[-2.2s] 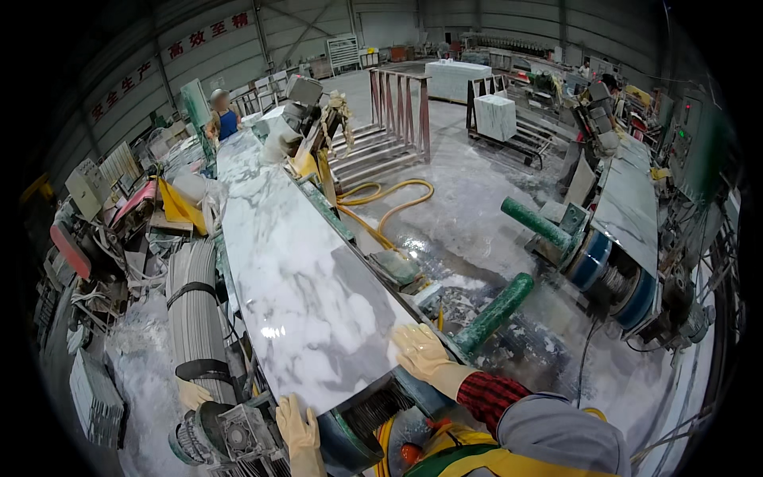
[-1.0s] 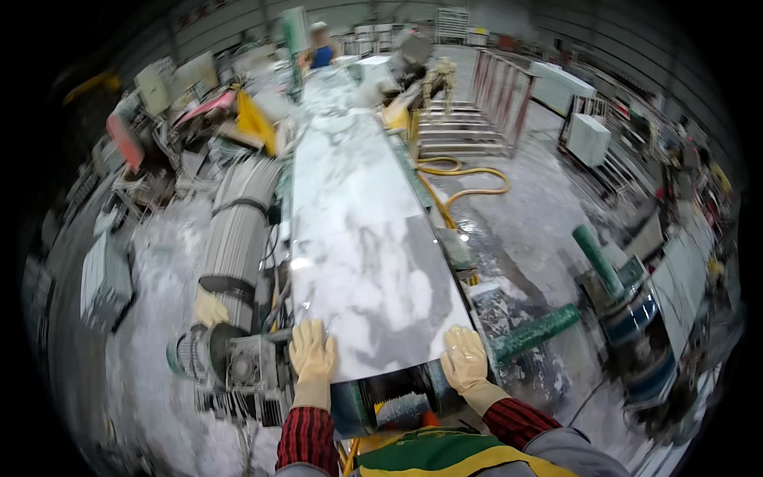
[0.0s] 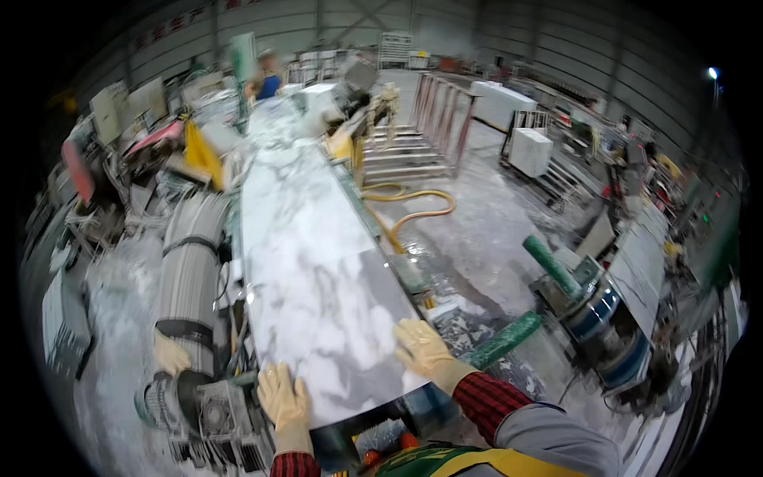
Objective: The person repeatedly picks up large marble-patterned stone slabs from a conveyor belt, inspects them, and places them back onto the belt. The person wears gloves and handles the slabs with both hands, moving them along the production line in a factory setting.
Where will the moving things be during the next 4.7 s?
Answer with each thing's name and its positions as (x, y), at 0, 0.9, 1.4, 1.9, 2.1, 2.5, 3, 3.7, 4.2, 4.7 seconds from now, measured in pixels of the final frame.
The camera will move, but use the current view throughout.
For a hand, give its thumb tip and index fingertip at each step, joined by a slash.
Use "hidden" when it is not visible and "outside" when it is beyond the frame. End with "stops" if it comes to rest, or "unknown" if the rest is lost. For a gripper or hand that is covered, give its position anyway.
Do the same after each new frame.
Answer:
gray-veined marble slab: (337, 334) (336, 332) (338, 336) (348, 341) (347, 344) (345, 345) (341, 347) (342, 351) stops
left hand: (300, 383)/(282, 365) (296, 389)/(280, 373) (294, 393)/(281, 377) (294, 409)/(283, 389) (291, 399)/(282, 379) (293, 390)/(280, 372) (297, 391)/(283, 375) (299, 396)/(286, 379) unknown
right hand: (399, 351)/(397, 328) (398, 358)/(397, 335) (400, 361)/(399, 339) (401, 364)/(402, 342) (402, 364)/(402, 343) (404, 368)/(403, 346) (407, 370)/(406, 347) (410, 372)/(409, 352) (412, 376)/(412, 355) (413, 379)/(413, 358)

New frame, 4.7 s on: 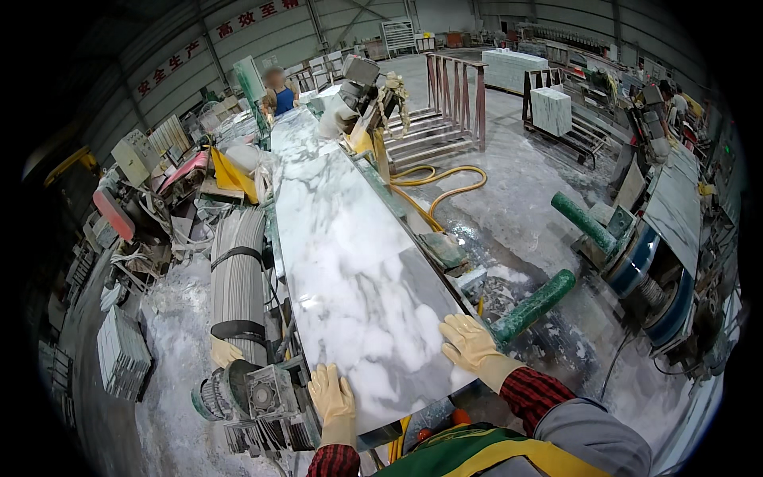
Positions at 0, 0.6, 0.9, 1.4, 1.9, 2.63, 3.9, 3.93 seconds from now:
gray-veined marble slab: (380, 332) (381, 335) (383, 336) (381, 340) (381, 340) (387, 353) stops
left hand: (344, 380)/(332, 367) (344, 384)/(333, 369) (345, 386)/(333, 372) (347, 389)/(335, 375) (344, 390)/(329, 375) (344, 394)/(329, 378) (364, 431)/(351, 410) (362, 426)/(350, 405)
right hand: (446, 347)/(443, 327) (449, 351)/(447, 331) (451, 352)/(448, 334) (461, 362)/(458, 345) (467, 373)/(463, 356) (417, 312)/(414, 294) (483, 412)/(480, 412) (477, 411)/(473, 414)

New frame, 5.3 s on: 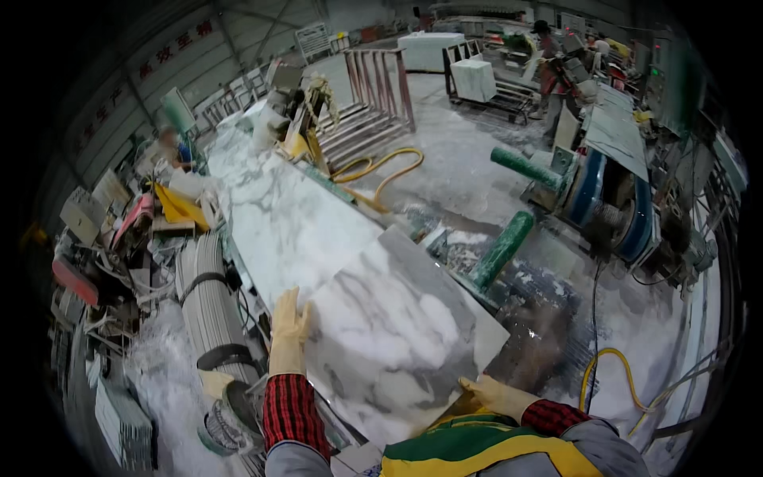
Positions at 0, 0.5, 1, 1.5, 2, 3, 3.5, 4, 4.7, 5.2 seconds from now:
gray-veined marble slab: (396, 330) (400, 320) (479, 254) (593, 251) (608, 240) (615, 196) (611, 198) (613, 195) stops
left hand: (311, 305)/(298, 290) (307, 291)/(292, 297) (350, 283)/(342, 286) (523, 240)/(519, 255) (547, 232)/(546, 222) (562, 200)/(561, 209) (571, 211)/(571, 226) (575, 204)/(575, 221) stops
right hand: (460, 380)/(463, 395) (443, 401)/(437, 372) (547, 300)/(542, 297) (630, 254)/(629, 258) (641, 244)/(637, 253) (643, 261)/(639, 265) (634, 257)/(622, 267) (634, 253)/(626, 261) (634, 246)/(626, 253) (635, 242)/(625, 253)

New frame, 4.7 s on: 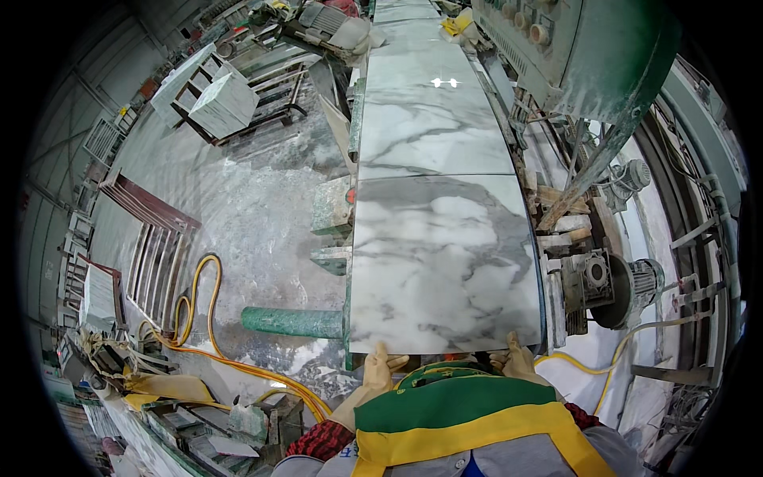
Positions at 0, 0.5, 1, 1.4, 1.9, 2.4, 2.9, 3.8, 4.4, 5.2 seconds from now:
gray-veined marble slab: (442, 262) (445, 256) (434, 253) (409, 270) (408, 300) stops
left hand: (378, 340)/(395, 349) (379, 337)/(393, 349) (399, 331)/(404, 355) (357, 359)/(370, 368) (330, 445)/(342, 438) outside outside outside outside outside
right hand: (511, 334)/(501, 338) (512, 326)/(500, 337) (515, 313)/(515, 337) (437, 305)/(438, 291) (411, 305)/(401, 281) (413, 269)/(407, 250) (426, 302)/(422, 282) outside outside outside

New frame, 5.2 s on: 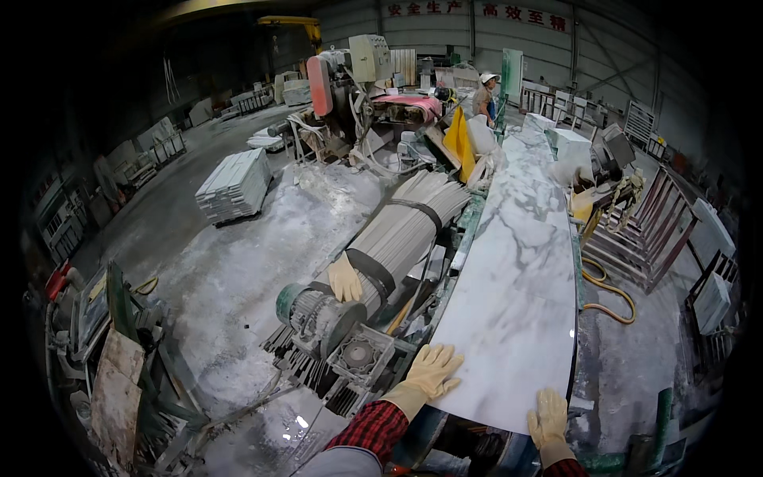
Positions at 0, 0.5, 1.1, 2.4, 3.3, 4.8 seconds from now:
white marble slab with faint veins: (507, 352) (507, 352) (502, 357) (493, 362) (490, 369) (496, 381)
left hand: (457, 379)/(460, 356) (453, 379)/(457, 358) (449, 382)/(455, 361) (432, 388)/(436, 369) (428, 393)/(435, 373) (436, 399)/(443, 382)
right hand: (530, 416)/(541, 395) (535, 392)/(546, 370) (537, 387)/(548, 366) (527, 391)/(540, 374) (528, 396)/(540, 379) (536, 407)/(546, 390)

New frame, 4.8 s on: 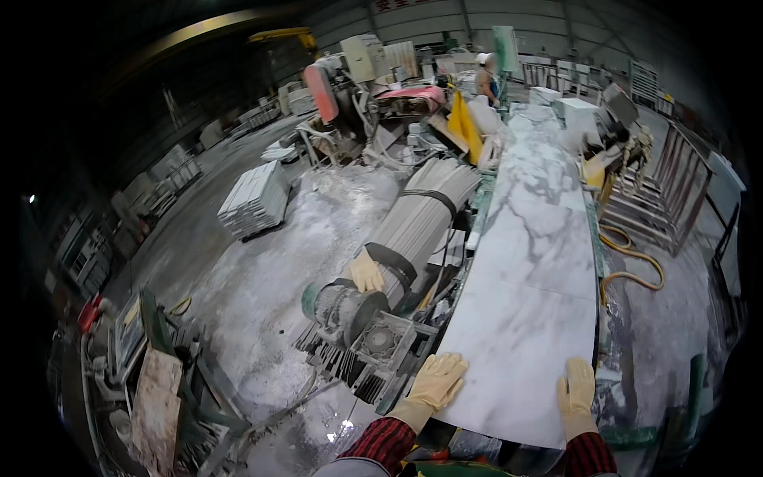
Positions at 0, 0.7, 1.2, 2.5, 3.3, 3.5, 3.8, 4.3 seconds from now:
white marble slab with faint veins: (519, 358) (521, 360) (509, 364) (515, 370) (517, 391) (518, 392) (512, 392) (508, 392)
left hand: (460, 380)/(464, 362) (458, 384)/(462, 366) (452, 388)/(456, 372) (490, 363)/(497, 342) (470, 357)/(482, 341) (472, 356)/(482, 340) (480, 361)/(490, 345) (464, 443)/(482, 427)
right hand: (562, 381)/(571, 363) (564, 382)/(571, 365) (556, 388)/(565, 370) (538, 452)/(552, 434) (529, 458)/(551, 442) (522, 475)/(541, 459) outside/(525, 476) (488, 449)/(479, 449)

